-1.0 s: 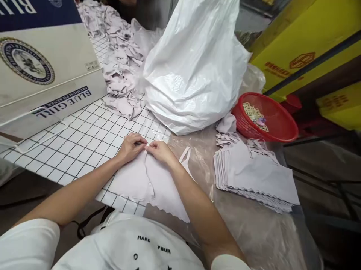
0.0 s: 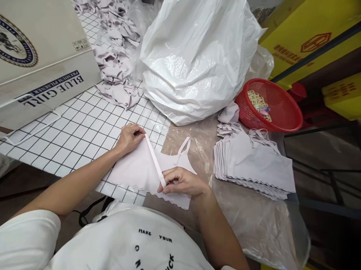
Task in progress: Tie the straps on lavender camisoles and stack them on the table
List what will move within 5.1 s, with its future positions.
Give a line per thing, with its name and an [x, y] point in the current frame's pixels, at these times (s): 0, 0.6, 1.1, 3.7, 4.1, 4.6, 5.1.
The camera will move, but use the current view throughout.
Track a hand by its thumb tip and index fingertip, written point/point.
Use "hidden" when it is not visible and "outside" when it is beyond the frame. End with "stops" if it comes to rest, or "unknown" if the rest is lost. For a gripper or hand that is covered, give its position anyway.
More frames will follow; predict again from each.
lavender camisole: [151, 173] [156, 176] [154, 178] [262, 97] [299, 130] [276, 162] [266, 166]
left hand: [144, 133]/[145, 135] [143, 157]/[144, 153] [146, 157]/[144, 158] unknown
right hand: [162, 192]/[158, 193] [153, 150]/[153, 150] [150, 155]/[154, 157] [354, 125]/[356, 124] [343, 137]/[350, 136] [311, 172]/[318, 180] [301, 183]/[304, 189]

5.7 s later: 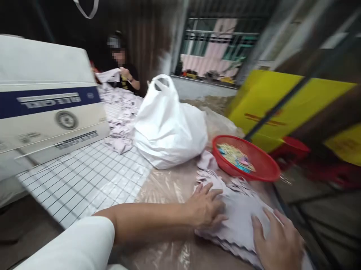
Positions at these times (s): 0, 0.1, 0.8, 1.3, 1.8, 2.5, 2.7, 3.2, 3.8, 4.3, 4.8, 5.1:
lavender camisole: [243, 211] [231, 210] stops
lavender camisole: [120, 143] [120, 143] [127, 194] [134, 196] [134, 200] [119, 203] [115, 203] [121, 206] [113, 206] [99, 191] [88, 210] [94, 199]
left hand: [216, 211]/[217, 201] [187, 183]/[188, 179] [126, 188]/[125, 190] [121, 207]/[120, 203] [113, 214]/[116, 217] [120, 208]/[118, 212] [117, 188]/[114, 188] [120, 193]/[123, 192] [118, 189]/[116, 188] [89, 167]/[97, 171] [121, 178]/[132, 180] [130, 171]/[126, 174]
right hand: [252, 212]/[259, 199] [238, 213]/[243, 198] [160, 214]/[158, 210] [160, 221]/[160, 230] [152, 227]/[154, 220] [126, 228]/[129, 217] [147, 225]/[151, 228] [156, 210]/[155, 215] [157, 190]/[161, 196] [167, 183]/[174, 189] [129, 167]/[139, 172] [135, 166]/[144, 170]

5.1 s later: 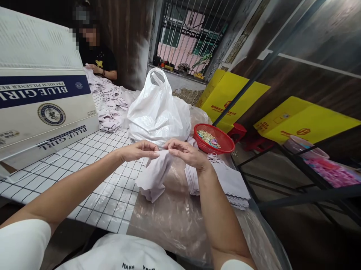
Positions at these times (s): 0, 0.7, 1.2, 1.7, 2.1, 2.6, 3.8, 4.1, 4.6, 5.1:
lavender camisole: [153, 175] [151, 170] [151, 173] [122, 131] [132, 147] [149, 165] [135, 149] [138, 152] [143, 156] [159, 160]
left hand: [163, 156]/[154, 160] [162, 150]/[157, 146] [153, 146]/[154, 149] [123, 90]/[127, 97] [143, 115]/[145, 119] [156, 123]/[151, 130] [147, 121]/[144, 124] [148, 121]/[146, 124] [153, 128]/[152, 130] [142, 181]/[142, 177]
right hand: [165, 151]/[168, 154] [160, 148]/[155, 151] [157, 156]/[155, 157] [186, 170]/[182, 176] [162, 172]/[156, 168] [159, 138]/[145, 139] [156, 148]/[156, 139] [152, 152]/[156, 140] [160, 150]/[155, 146] [180, 146]/[177, 141]

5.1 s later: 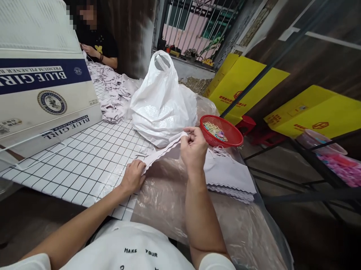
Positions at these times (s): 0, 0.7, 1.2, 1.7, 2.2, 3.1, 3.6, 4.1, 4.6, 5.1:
lavender camisole: [162, 152] [157, 149] [139, 176] [142, 176] [144, 176] [139, 176] [139, 175] [147, 191] [149, 194] [150, 190]
left hand: [145, 172]/[145, 169] [126, 127]/[125, 131] [107, 182]/[108, 183] [117, 180]/[109, 185] [112, 178]/[109, 176] [114, 164]/[111, 166] [111, 175]/[103, 177] [111, 180]/[106, 183] [172, 194]/[176, 187] [171, 194]/[177, 185]
right hand: [185, 137]/[182, 132] [199, 149]/[198, 147] [187, 200]/[187, 203] [175, 179]/[175, 183] [169, 186]/[174, 192] [164, 187]/[170, 190] [167, 185]/[171, 191] [178, 205]/[183, 215] [168, 166]/[172, 169] [186, 140]/[183, 145]

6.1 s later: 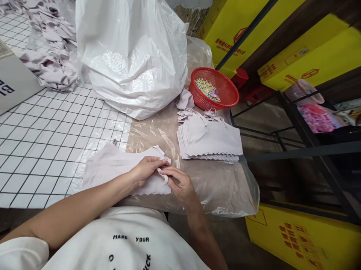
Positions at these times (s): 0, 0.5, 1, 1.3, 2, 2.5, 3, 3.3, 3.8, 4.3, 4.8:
lavender camisole: [125, 173] [126, 171] [129, 173] [136, 173] [134, 171] [133, 176] [130, 176] [129, 176] [129, 177] [130, 176] [128, 173]
left hand: [171, 158]/[168, 166] [170, 158]/[168, 162] [172, 151]/[170, 152] [167, 134]/[169, 134] [154, 137]/[155, 132] [150, 152]/[150, 151] [148, 164]/[148, 164] [148, 163]/[148, 164] [148, 163]/[148, 164] [149, 162]/[149, 159] [152, 185]/[160, 171]
right hand: [165, 176]/[158, 173] [164, 172]/[161, 170] [163, 168]/[160, 169] [165, 162]/[164, 167] [163, 158]/[164, 164] [155, 157]/[158, 159] [155, 158]/[155, 161] [154, 160]/[153, 163] [153, 161]/[151, 164] [152, 157]/[151, 158] [156, 145]/[157, 138]

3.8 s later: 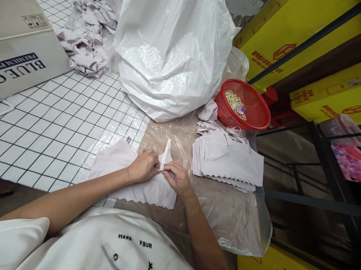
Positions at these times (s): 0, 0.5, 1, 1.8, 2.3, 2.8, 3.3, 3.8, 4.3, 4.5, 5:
lavender camisole: [134, 180] [135, 179] [134, 175] [128, 175] [136, 172] [138, 176] [135, 173] [134, 175] [134, 181] [132, 182] [133, 186]
left hand: [156, 169]/[156, 171] [157, 169]/[158, 166] [156, 194]/[167, 181] [150, 193]/[161, 184] [112, 173]/[119, 159] [120, 140]/[120, 140] [123, 143]/[122, 142] [131, 123]/[129, 124] [129, 108]/[134, 104] [132, 123]/[138, 121] [134, 129]/[140, 127]
right hand: [163, 169]/[160, 172] [163, 165]/[161, 165] [170, 153]/[172, 146] [158, 169]/[164, 154] [155, 175]/[163, 158] [151, 147]/[146, 139] [130, 133]/[128, 133] [131, 132]/[130, 130] [141, 120]/[133, 125] [133, 125]/[134, 128] [131, 136]/[139, 135]

